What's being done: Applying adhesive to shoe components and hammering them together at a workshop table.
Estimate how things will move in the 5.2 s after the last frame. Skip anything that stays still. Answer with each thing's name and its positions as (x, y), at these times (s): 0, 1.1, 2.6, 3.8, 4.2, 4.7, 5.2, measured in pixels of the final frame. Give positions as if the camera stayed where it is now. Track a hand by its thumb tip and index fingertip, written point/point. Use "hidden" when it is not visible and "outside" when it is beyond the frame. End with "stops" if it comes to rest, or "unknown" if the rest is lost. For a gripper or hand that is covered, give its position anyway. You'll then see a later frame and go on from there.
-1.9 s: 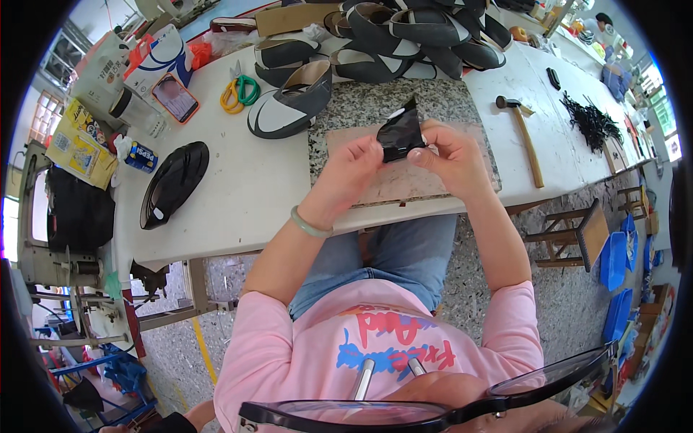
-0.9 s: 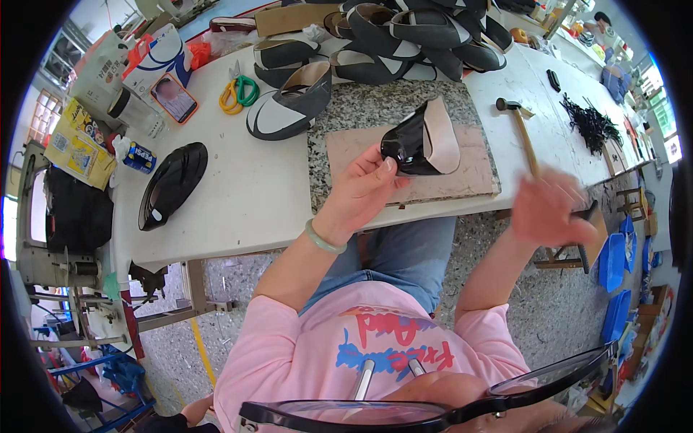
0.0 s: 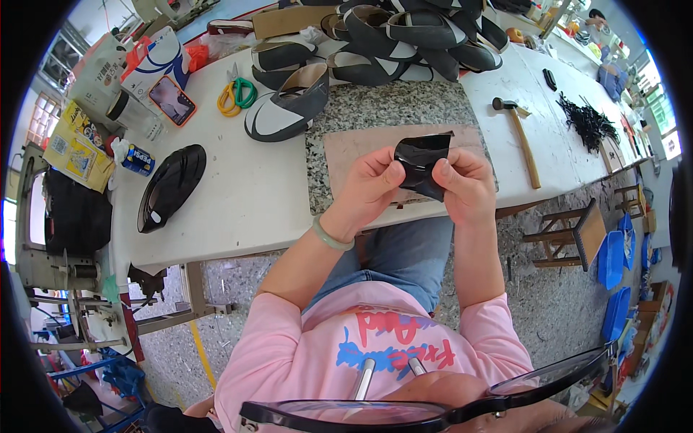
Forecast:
glossy black shoe upper with beige lining: (422, 163) (437, 147) (427, 139) (327, 145) (304, 161) (301, 162) (223, 222)
wooden-handled hammer: (522, 139) (522, 139) (493, 169) (409, 163) (394, 170) (362, 173) (425, 133)
left hand: (403, 165)/(418, 157) (392, 141)/(405, 122) (424, 119)/(422, 112) (329, 181)/(321, 164) (308, 185)/(307, 177) (292, 182)/(289, 171) (202, 226)/(216, 210)
right hand: (437, 158)/(436, 172) (386, 195)/(386, 153) (481, 177)/(476, 151) (407, 171)/(384, 148) (404, 175)/(373, 152) (379, 175)/(349, 156) (444, 153)/(441, 121)

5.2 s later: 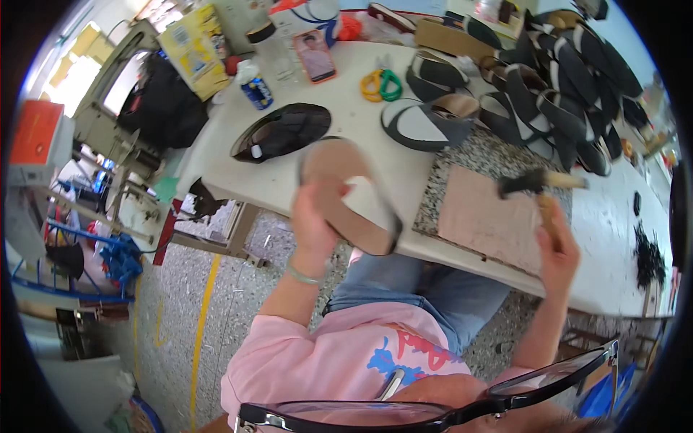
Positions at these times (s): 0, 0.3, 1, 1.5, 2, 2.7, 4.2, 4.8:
glossy black shoe upper with beige lining: (344, 195) (219, 131) (284, 127) stops
wooden-handled hammer: (549, 214) (600, 240) (595, 258) stops
black shoe upper with grey-white backing and beige lining: (427, 126) (427, 126) (427, 126) (442, 123) (441, 106) (517, 68) (517, 240) (515, 210)
stack of grey-white shoe uppers: hidden hidden hidden (404, 116) (398, 90) (373, 106) (433, 126) (433, 126)
left hand: (311, 185)/(331, 178) (244, 132)/(208, 122) (360, 119)/(353, 101) (391, 122)/(386, 123) (392, 88)/(398, 85) (331, 108)/(350, 100) (498, 207)/(501, 207) (505, 199)/(510, 180)
right hand: (541, 234)/(552, 206) (594, 244)/(607, 231) (513, 172)/(518, 150) (460, 122)/(466, 114) (468, 129)/(471, 106) (527, 96)/(526, 83) (499, 216)/(502, 202) (553, 227)/(542, 199)

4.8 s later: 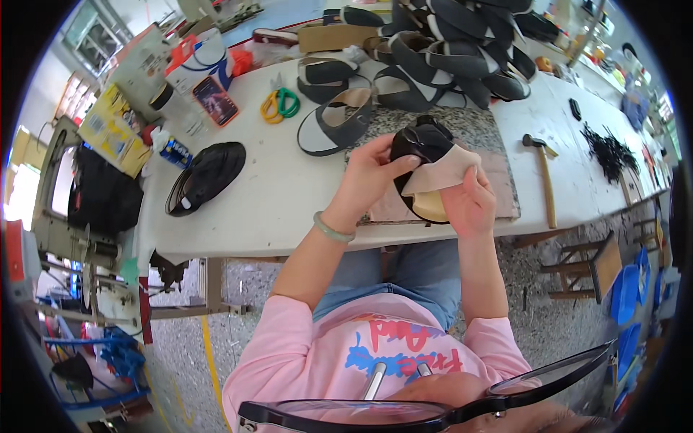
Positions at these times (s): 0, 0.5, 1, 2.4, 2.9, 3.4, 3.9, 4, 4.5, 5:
black shoe upper with grey-white backing and beige lining: (430, 168) (444, 164) (437, 147) (461, 137) (443, 160) (442, 156) (445, 158) (432, 179) (475, 185) (456, 156)
left hand: (416, 162)/(417, 143) (419, 174)/(430, 161) (426, 170)/(432, 147) (445, 179)/(439, 169) (425, 186)/(418, 178) (428, 186)/(415, 176) (433, 188)/(435, 175) (441, 191)/(441, 180) (447, 193)/(454, 190) (440, 183)/(435, 177)
right hand: (477, 167)/(455, 146) (488, 148)/(464, 137) (483, 142)/(462, 125) (478, 174)/(471, 168) (443, 193)/(453, 183) (441, 186)/(450, 180) (444, 208)/(437, 197) (450, 195)/(451, 187) (501, 226)/(497, 220) (468, 214)/(467, 208)

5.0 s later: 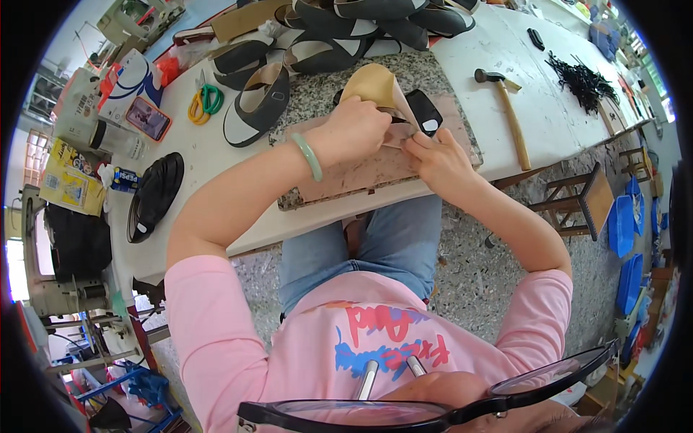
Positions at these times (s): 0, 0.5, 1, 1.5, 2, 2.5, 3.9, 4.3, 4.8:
black shoe upper with grey-white backing and beige lining: (392, 106) (386, 98) (365, 102) (351, 106) (333, 116) (326, 130) (385, 130) (384, 146) (392, 150)
left hand: (380, 140)/(373, 135) (380, 139)/(373, 128) (357, 132)/(350, 126) (349, 141)/(342, 131) (341, 149)/(336, 140) (321, 139)/(316, 132) (349, 139)/(332, 136) (361, 151)/(382, 125) (389, 138)/(383, 131)
right hand: (420, 168)/(417, 162) (410, 154)/(395, 143) (398, 152)/(387, 147) (385, 150)/(373, 141) (369, 156)/(361, 150) (357, 152)/(343, 145) (429, 129)/(440, 131) (398, 128)/(406, 119) (403, 148)/(413, 124)

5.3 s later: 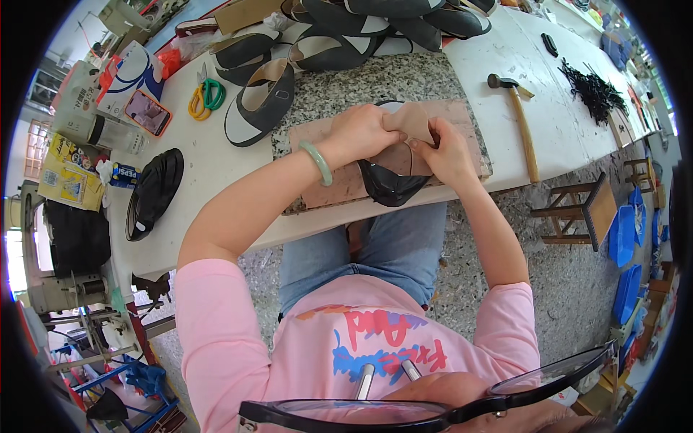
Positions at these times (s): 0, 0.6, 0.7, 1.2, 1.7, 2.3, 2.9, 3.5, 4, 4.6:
black shoe upper with grey-white backing and beige lining: (401, 155) (402, 156) (400, 157) (396, 156) (372, 170) (370, 160) (367, 157) (362, 166) (359, 160) (361, 145)
left hand: (402, 139)/(389, 133) (403, 136)/(386, 130) (398, 137)/(376, 129) (384, 136)/(362, 129) (371, 150)/(377, 138) (374, 145)/(362, 135) (361, 138)/(361, 123) (345, 139)/(358, 127) (353, 119)/(358, 112) (329, 125)/(346, 102)
right hand: (414, 143)/(425, 134) (431, 170)/(415, 153) (428, 168)/(412, 150) (415, 148)/(401, 138) (391, 165)/(395, 127) (392, 144)/(403, 141) (394, 175)/(387, 155) (371, 166)/(365, 150) (363, 168)/(354, 149) (377, 162)/(364, 149)

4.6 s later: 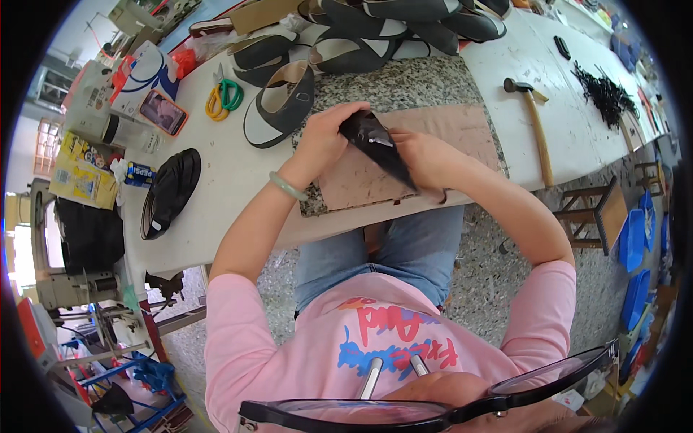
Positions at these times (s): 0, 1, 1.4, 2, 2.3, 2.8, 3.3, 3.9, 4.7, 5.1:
black shoe upper with grey-white backing and beige lining: (381, 149) (401, 119) (394, 146) (381, 191) (353, 128) (378, 133) (380, 132) (382, 136) (412, 141) (420, 143)
left hand: (349, 128)/(367, 105) (346, 100)/(355, 79) (353, 115)/(362, 89) (342, 132)/(339, 111) (328, 141)/(347, 132) (377, 172)/(376, 155) (366, 147)/(381, 146) (364, 175)/(373, 153) (367, 145)/(369, 118) (383, 134)/(387, 109)
right hand: (398, 166)/(384, 152) (384, 94)/(371, 102) (383, 103)/(379, 93) (375, 125)/(355, 112) (393, 111)/(384, 82) (403, 135)/(390, 145) (379, 173)/(392, 166) (400, 159)/(389, 154) (377, 171)/(370, 136) (377, 194)/(379, 141)

